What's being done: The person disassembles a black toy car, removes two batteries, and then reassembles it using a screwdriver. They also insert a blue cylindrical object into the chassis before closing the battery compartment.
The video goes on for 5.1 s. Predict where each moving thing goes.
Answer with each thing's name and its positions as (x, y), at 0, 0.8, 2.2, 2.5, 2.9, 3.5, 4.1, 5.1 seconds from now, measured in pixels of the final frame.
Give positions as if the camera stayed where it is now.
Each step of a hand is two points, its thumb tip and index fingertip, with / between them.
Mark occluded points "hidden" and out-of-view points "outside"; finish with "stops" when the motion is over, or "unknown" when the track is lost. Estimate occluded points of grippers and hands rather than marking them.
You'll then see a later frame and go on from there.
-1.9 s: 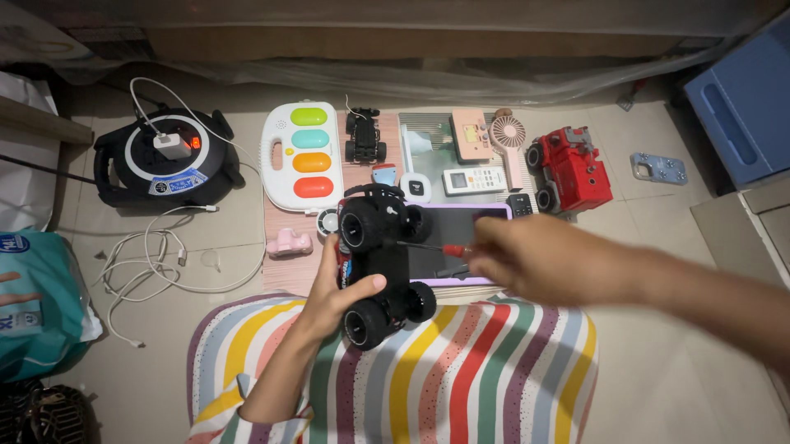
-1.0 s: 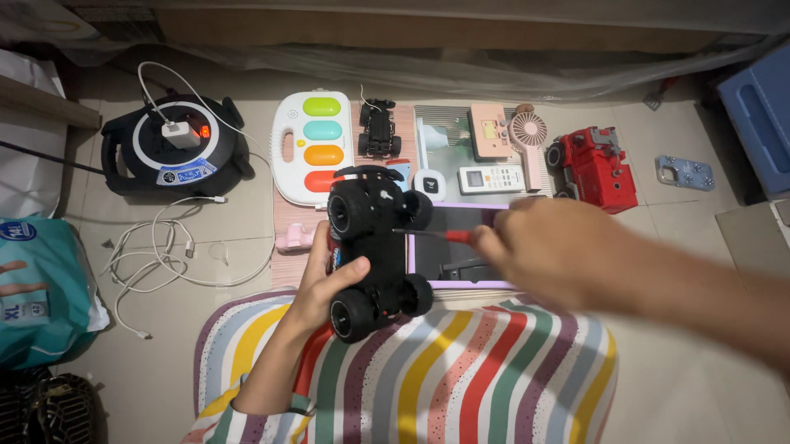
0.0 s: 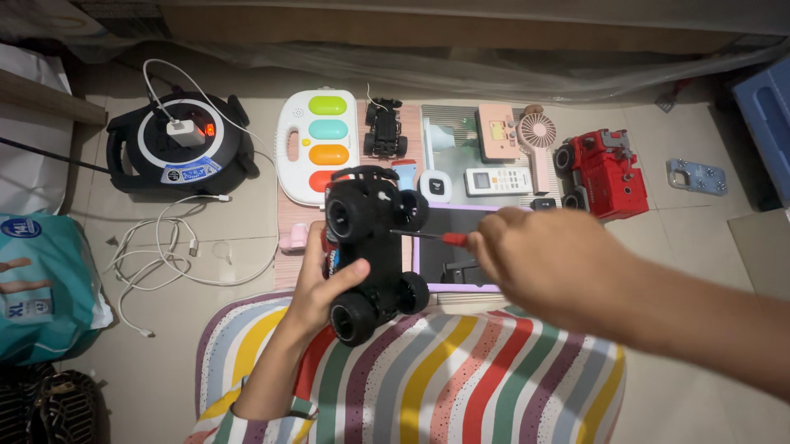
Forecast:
black and red toy car: (370, 254) (367, 248) (352, 248) (352, 249) (349, 248) (349, 248) (351, 249) (358, 248)
red-handled screwdriver: (449, 238) (436, 227) (421, 225) (420, 227) (417, 227) (418, 223) (444, 219) (389, 232)
black battery cover: (381, 254) (376, 248) (363, 248) (363, 249) (361, 248) (360, 248) (363, 249) hidden
left hand: (362, 262)/(352, 227) (359, 254)/(351, 230) (347, 256)/(335, 228) (348, 255)/(333, 228) (348, 255)/(331, 227) (348, 256)/(330, 227) (352, 256)/(333, 227) (369, 258)/(339, 230)
right hand: (479, 252)/(499, 246) (462, 245)/(472, 227) (448, 237)/(448, 226) (448, 241)/(444, 220) (438, 241)/(440, 219) (436, 232)/(438, 218) (426, 239)/(431, 237) (388, 231)/(384, 219)

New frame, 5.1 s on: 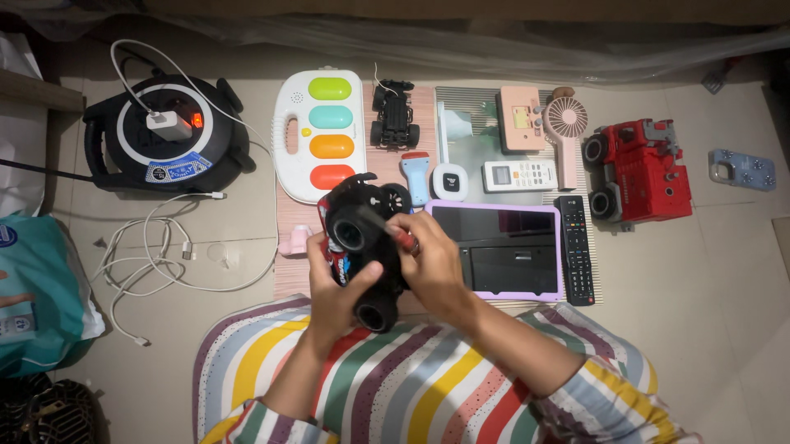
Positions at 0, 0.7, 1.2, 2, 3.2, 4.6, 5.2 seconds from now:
black and red toy car: (364, 253) (363, 251) (361, 250) (299, 235) (344, 246) (341, 245) (331, 243)
red-handled screwdriver: (399, 236) (394, 233) (394, 238) (396, 224) hidden hidden (372, 232)
black battery cover: hidden (375, 253) (371, 253) (308, 235) (344, 246) (347, 245) (368, 282)
left hand: (377, 265)/(343, 231) (360, 261)/(339, 230) (351, 252)/(338, 229) (292, 241)/(271, 223) (311, 241)/(332, 214) (321, 245)/(325, 212) (290, 241)/(338, 210)
right hand: (397, 235)/(393, 221) (394, 232)/(388, 217) (410, 227)/(397, 213) (384, 234)/(392, 235) (370, 249)/(331, 216) (384, 250)/(356, 229) (393, 306)/(380, 298)

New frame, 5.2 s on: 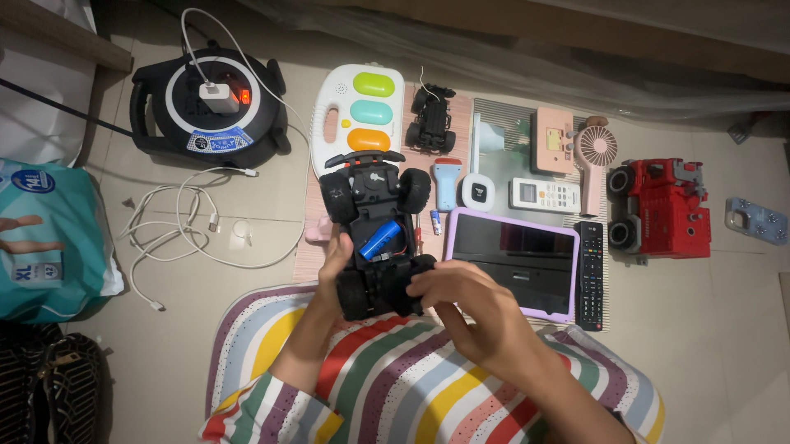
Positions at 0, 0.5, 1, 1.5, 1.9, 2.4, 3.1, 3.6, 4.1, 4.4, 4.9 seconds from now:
black and red toy car: (377, 236) (394, 241) (403, 245) (390, 238) (394, 238) (405, 240) (405, 244) (406, 245) (422, 242) (453, 254) (484, 255)
black battery cover: (413, 279) hidden hidden hidden hidden (468, 317) (464, 288) (461, 269) (480, 311) (489, 330) hidden
blue cylindrical battery: (380, 239) (394, 245) (399, 248) (413, 288) (401, 304) (423, 286) (401, 248) (404, 256) hidden hidden hidden
left hand: (341, 228)/(384, 204) (357, 227)/(405, 230) (369, 233)/(391, 213) (359, 229)/(391, 215) (360, 234)/(396, 225) (367, 231)/(398, 222) (379, 237)/(398, 218) (381, 241)/(397, 223) (391, 245)/(389, 212) (457, 293)/(419, 220) (504, 345)/(437, 233)
right hand: (434, 305)/(426, 296) (456, 264)/(455, 273) (415, 256)/(409, 236) (425, 287)/(423, 267) (434, 309)/(417, 289) (428, 300)/(429, 273) (415, 262)/(415, 241) (424, 254)/(428, 239) (415, 276)/(447, 236) (483, 261)/(447, 256) (512, 277)/(474, 251)

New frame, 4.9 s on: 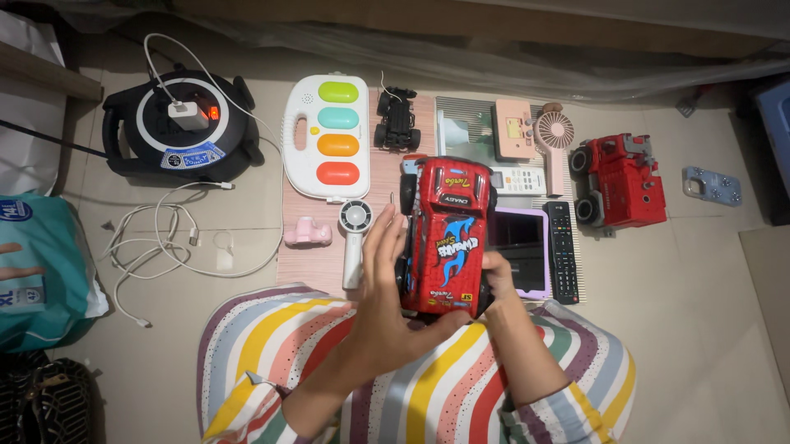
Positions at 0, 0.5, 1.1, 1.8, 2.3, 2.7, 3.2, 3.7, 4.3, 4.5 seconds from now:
black and red toy car: (447, 238) (436, 212) (408, 224) (396, 226) (397, 232) (401, 232) (402, 243) stops
black battery cover: hidden hidden hidden (549, 328) (536, 326) (526, 325) (557, 345) (534, 324) hidden hidden
blue cylindrical battery: hidden (464, 231) (424, 243) (484, 259) (490, 271) (483, 261) (496, 313) (482, 341) (482, 331) (473, 344)
left hand: (464, 313)/(390, 215) (415, 219)/(412, 205) (368, 215)/(406, 208) (353, 228)/(389, 215) (349, 234)/(389, 221) (351, 237)/(388, 214) (353, 248)/(421, 223) (361, 255)/(411, 221) (359, 256)/(422, 216) (359, 253)/(425, 221)
right hand: (480, 259)/(444, 240) (436, 231)/(448, 224) (413, 254)/(412, 224) (494, 271)/(482, 251) (487, 285)/(492, 266) (501, 259)/(485, 254) (506, 322)/(501, 304) (489, 357)/(479, 334) (485, 349)/(479, 334) (486, 364)/(459, 333)

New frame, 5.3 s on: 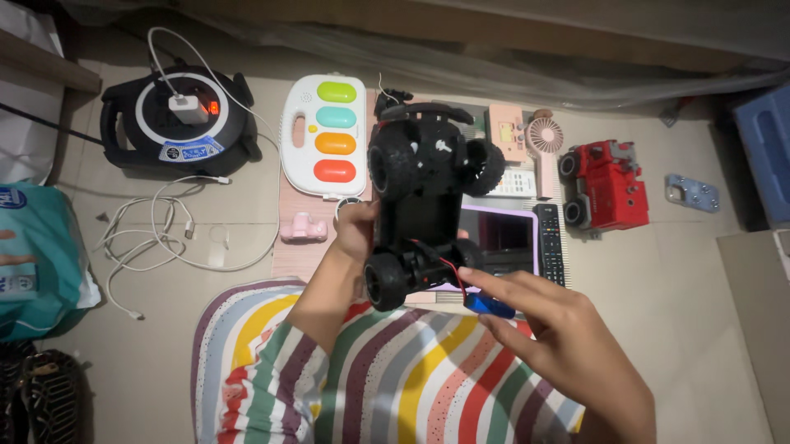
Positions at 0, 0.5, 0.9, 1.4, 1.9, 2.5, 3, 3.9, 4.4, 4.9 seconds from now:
black and red toy car: (423, 205) (456, 222) (463, 232) (473, 257) (467, 272) (439, 231) (417, 209) (401, 213) (401, 215) (395, 216)
black battery cover: hidden hidden hidden hidden hidden (531, 259) (461, 196) hidden hidden hidden
blue cylindrical battery: (490, 305) (529, 355) (548, 351) (548, 317) (491, 333) (439, 250) (420, 219) (419, 209) (430, 208) (404, 220)
left hand: (371, 210)/(428, 169) (397, 227)/(434, 178) (399, 235)/(460, 201) (420, 253)/(471, 228) (421, 264)/(460, 256) (398, 216)/(438, 214) (382, 192)/(424, 192) (369, 206)/(406, 200) (364, 211)/(403, 200) (356, 207)/(400, 198)
right hand: (487, 326)/(465, 269) (522, 374)/(500, 312) (543, 371)/(522, 314) (537, 335)/(552, 298) (497, 341)/(492, 319) (555, 177)/(528, 172) (485, 186)/(478, 153) (411, 215)/(418, 202) (429, 202)/(442, 191) (417, 207)/(422, 197)

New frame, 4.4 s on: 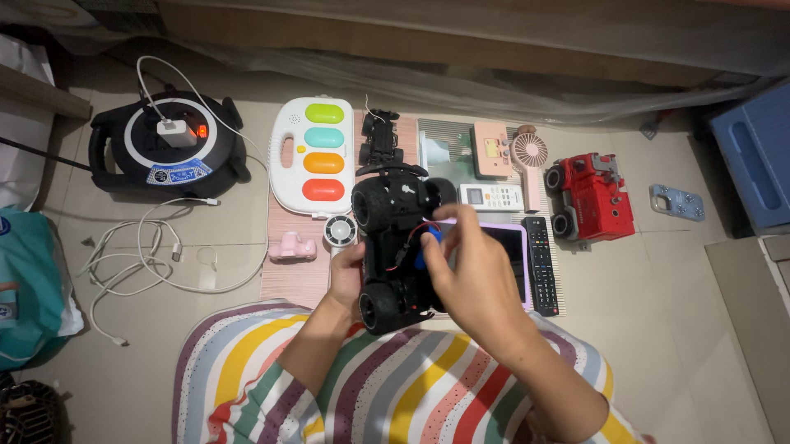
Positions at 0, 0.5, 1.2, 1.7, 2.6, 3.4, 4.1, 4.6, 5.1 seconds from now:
black and red toy car: (399, 248) (393, 249) (396, 252) (390, 251) (394, 249) (402, 260) (290, 212) (300, 217) (318, 222)
black battery cover: hidden hidden hidden hidden (449, 229) (399, 264) (294, 212) (303, 219) (321, 225)
blue cylindrical battery: (430, 244) (403, 256) (403, 257) (393, 253) (400, 253) hidden hidden hidden hidden
left hand: (360, 243)/(400, 232) (353, 240)/(398, 230) (358, 242)/(397, 234) (347, 238)/(413, 219) (354, 234)/(401, 228) (361, 253)/(399, 239) (245, 218)/(301, 186) (254, 223)/(294, 202) (272, 222)/(312, 207)
right hand: (428, 238)/(441, 225) (416, 243)/(421, 232) (415, 249)/(426, 241) (501, 212)/(476, 192) (472, 223)/(471, 195) (416, 260)/(396, 236) (415, 232)/(418, 231) (368, 249)/(371, 248) (374, 210)/(378, 215)

